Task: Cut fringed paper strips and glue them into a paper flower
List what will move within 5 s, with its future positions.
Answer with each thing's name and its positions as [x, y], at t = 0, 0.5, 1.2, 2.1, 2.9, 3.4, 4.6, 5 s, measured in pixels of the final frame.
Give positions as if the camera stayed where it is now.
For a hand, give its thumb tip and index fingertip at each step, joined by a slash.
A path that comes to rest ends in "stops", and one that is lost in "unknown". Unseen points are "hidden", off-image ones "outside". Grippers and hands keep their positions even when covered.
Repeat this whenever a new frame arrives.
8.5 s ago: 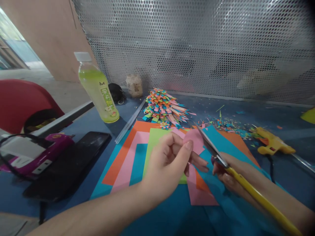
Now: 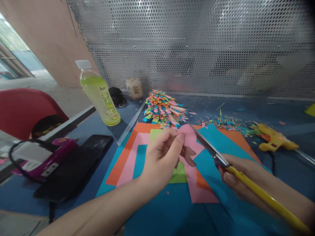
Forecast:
left hand: [185, 134]/[184, 147] [185, 134]/[185, 150] [189, 136]/[189, 152] [183, 131]/[181, 144] [182, 129]/[179, 141] [188, 132]/[183, 141] [193, 138]/[192, 149] [188, 132]/[189, 142]
right hand: [218, 172]/[227, 182] [217, 169]/[225, 180] [215, 171]/[224, 179] [212, 170]/[225, 179] [213, 171]/[225, 179] [212, 169]/[224, 177] [213, 168]/[223, 174] [214, 165]/[224, 173]

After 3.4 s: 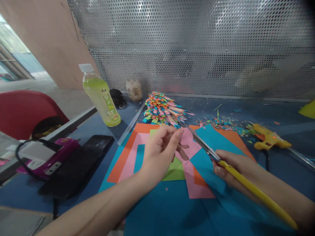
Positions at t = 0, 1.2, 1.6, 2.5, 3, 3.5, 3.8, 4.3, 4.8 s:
pink paper circle: [185, 138] [186, 134] [185, 130] [184, 130] [187, 133] [186, 132] [187, 133] [186, 131] [188, 134]
left hand: [185, 130]/[181, 140] [190, 137]/[189, 147] [185, 131]/[186, 141] [182, 129]/[183, 138] [186, 133]/[185, 142] [185, 131]/[183, 141] [185, 131]/[184, 141] [189, 133]/[184, 139] [190, 134]/[186, 143]
right hand: [208, 166]/[220, 174] [209, 165]/[219, 171] [210, 162]/[219, 170] stops

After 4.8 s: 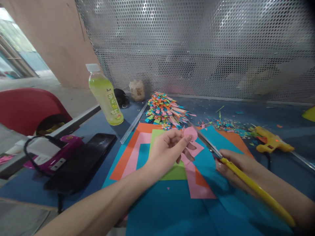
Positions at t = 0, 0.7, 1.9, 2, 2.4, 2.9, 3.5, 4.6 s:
left hand: [193, 134]/[188, 143] [189, 131]/[186, 140] [188, 130]/[184, 138] [189, 131]/[187, 139] [189, 131]/[187, 139] [189, 132]/[187, 139] [187, 131]/[185, 135] [187, 134]/[188, 135]

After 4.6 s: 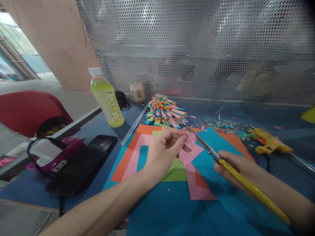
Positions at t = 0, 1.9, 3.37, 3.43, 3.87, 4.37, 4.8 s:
yellow-handled scissors: [220, 161] [220, 145] [225, 147] [226, 147] [238, 147] [232, 154] [227, 160]
pink paper circle: [190, 138] [205, 154] [207, 151] [207, 153] [206, 152] [207, 156] [194, 143]
curled pink paper strip: [186, 129] [186, 161] [226, 132] stops
left hand: [187, 135]/[188, 136] [195, 149]/[187, 153] [199, 151]/[206, 144] [198, 156]/[205, 148] [212, 156]/[206, 159] [207, 159]/[205, 159] [196, 145]/[190, 146]
right hand: [208, 164]/[224, 171] [209, 154]/[214, 149] [210, 150]/[218, 148] [209, 152]/[217, 148] [208, 153]/[220, 148] unknown

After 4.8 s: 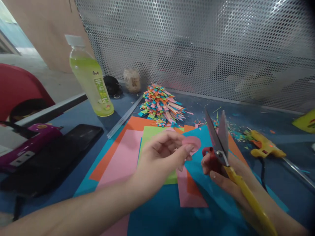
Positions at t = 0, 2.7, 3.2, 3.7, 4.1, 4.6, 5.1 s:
yellow-handled scissors: [225, 164] hidden hidden hidden [219, 174] stops
pink paper circle: [191, 143] [184, 142] [185, 143] [184, 143] [184, 142] [183, 141] [182, 140]
left hand: [194, 145]/[187, 146] [194, 145]/[183, 158] [192, 145]/[184, 158] [191, 144]/[180, 158] [191, 143]/[181, 157] [190, 142]/[182, 155] [189, 141]/[183, 154]

